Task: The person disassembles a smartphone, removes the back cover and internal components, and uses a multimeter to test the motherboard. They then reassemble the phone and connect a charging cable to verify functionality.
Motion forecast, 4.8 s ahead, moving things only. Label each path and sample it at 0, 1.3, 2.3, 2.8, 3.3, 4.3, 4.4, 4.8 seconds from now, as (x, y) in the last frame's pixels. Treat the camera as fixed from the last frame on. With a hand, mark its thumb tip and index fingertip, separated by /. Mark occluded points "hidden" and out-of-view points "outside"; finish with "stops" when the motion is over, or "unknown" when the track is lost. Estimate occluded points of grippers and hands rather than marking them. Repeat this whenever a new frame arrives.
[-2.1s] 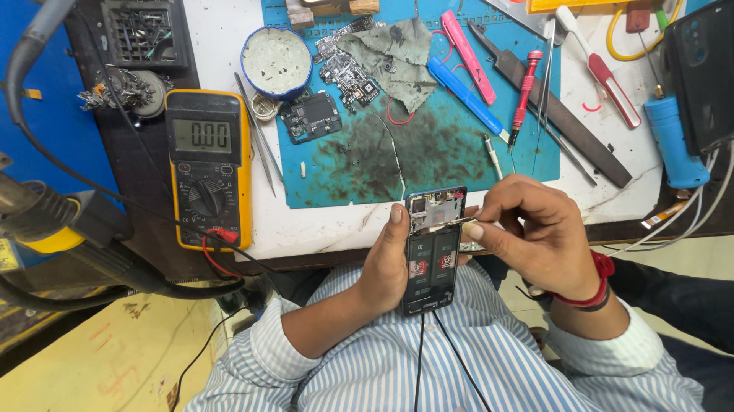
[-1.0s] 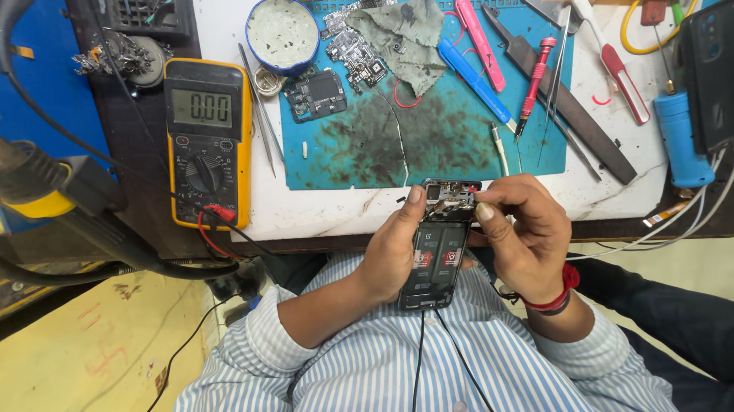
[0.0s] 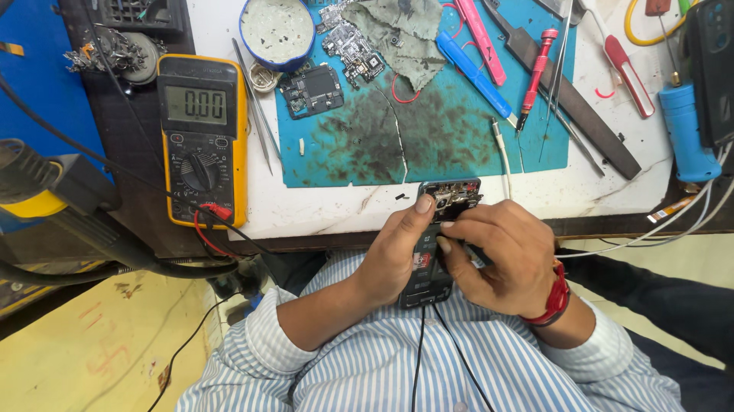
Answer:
opened smartphone body: (434, 245) (435, 243) (440, 245) (426, 232) (421, 233) (425, 229) stops
phone motherboard with metal shields: (454, 201) (456, 199) (457, 208) (445, 235) (445, 241) (446, 241) (445, 239) (448, 232)
left hand: (420, 199)/(462, 218) (421, 203)/(458, 229) (428, 206)/(474, 213) (394, 190)/(457, 187) (417, 228)/(451, 192) (429, 222)/(456, 192) (424, 221)/(451, 192) (424, 237)/(446, 204)
right hand: (449, 240)/(453, 225) (455, 233)/(460, 218) (479, 215)/(483, 197) (464, 255)/(462, 252) (453, 258)/(459, 250) (451, 250)/(467, 242) (452, 247)/(470, 238) (453, 238)/(472, 229)

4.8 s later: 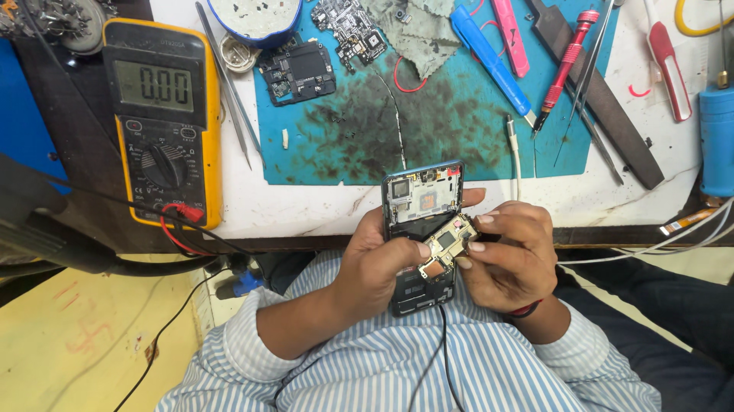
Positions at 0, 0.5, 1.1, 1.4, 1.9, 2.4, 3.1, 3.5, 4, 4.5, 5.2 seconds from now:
opened smartphone body: (421, 237) (413, 224) (407, 222) (405, 219) (405, 219) (404, 232) (402, 237) (402, 237) (403, 237) (399, 207) (471, 64)
phone motherboard with metal shields: (447, 246) (436, 229) (437, 227) (439, 218) (444, 216) (453, 223) (452, 228) (452, 226) (454, 225) (477, 223) (504, 223)
left hand: (421, 250)/(447, 213) (405, 221)/(440, 167) (416, 241)/(430, 159) (419, 234)/(426, 161) (418, 238)/(424, 156) (426, 245)/(425, 169) (425, 246)/(429, 180) (427, 245)/(428, 179) (427, 246)/(430, 179) (409, 208)/(415, 139) (500, 43)/outside
right hand: (452, 250)/(475, 245) (515, 279)/(489, 256) (509, 235)/(496, 245) (442, 251)/(455, 235) (455, 244)/(462, 241) (461, 253)/(468, 246) (462, 260)/(470, 252) (464, 257)/(471, 247) (465, 257)/(467, 238) (497, 254)/(486, 235) (521, 255)/(512, 238)

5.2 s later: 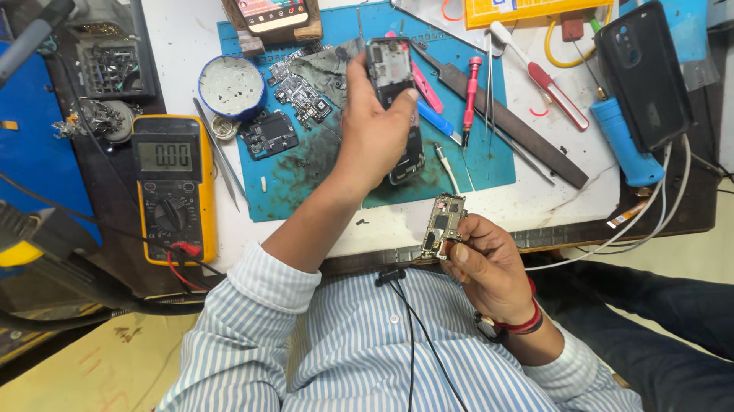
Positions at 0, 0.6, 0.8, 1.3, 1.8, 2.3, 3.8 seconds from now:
phone motherboard with metal shields: (444, 227) (443, 210) (416, 204) (384, 120) (378, 96) (377, 102) (379, 116)
red and white toothbrush: (538, 74) (538, 74) (538, 74) (540, 74) (472, 72) (460, 87) (462, 110)
left hand: (411, 93)/(377, 53) (405, 197)/(400, 150) (414, 220)/(425, 186) (376, 125)/(387, 106) (357, 75)/(386, 69) (360, 86)/(387, 79) (358, 83)/(389, 72)
right hand: (461, 251)/(455, 239) (454, 241)/(454, 232) (425, 241)/(421, 227) (508, 73)/(519, 53) (437, 69)/(419, 49) (423, 87)/(394, 75) (398, 126)/(395, 84)

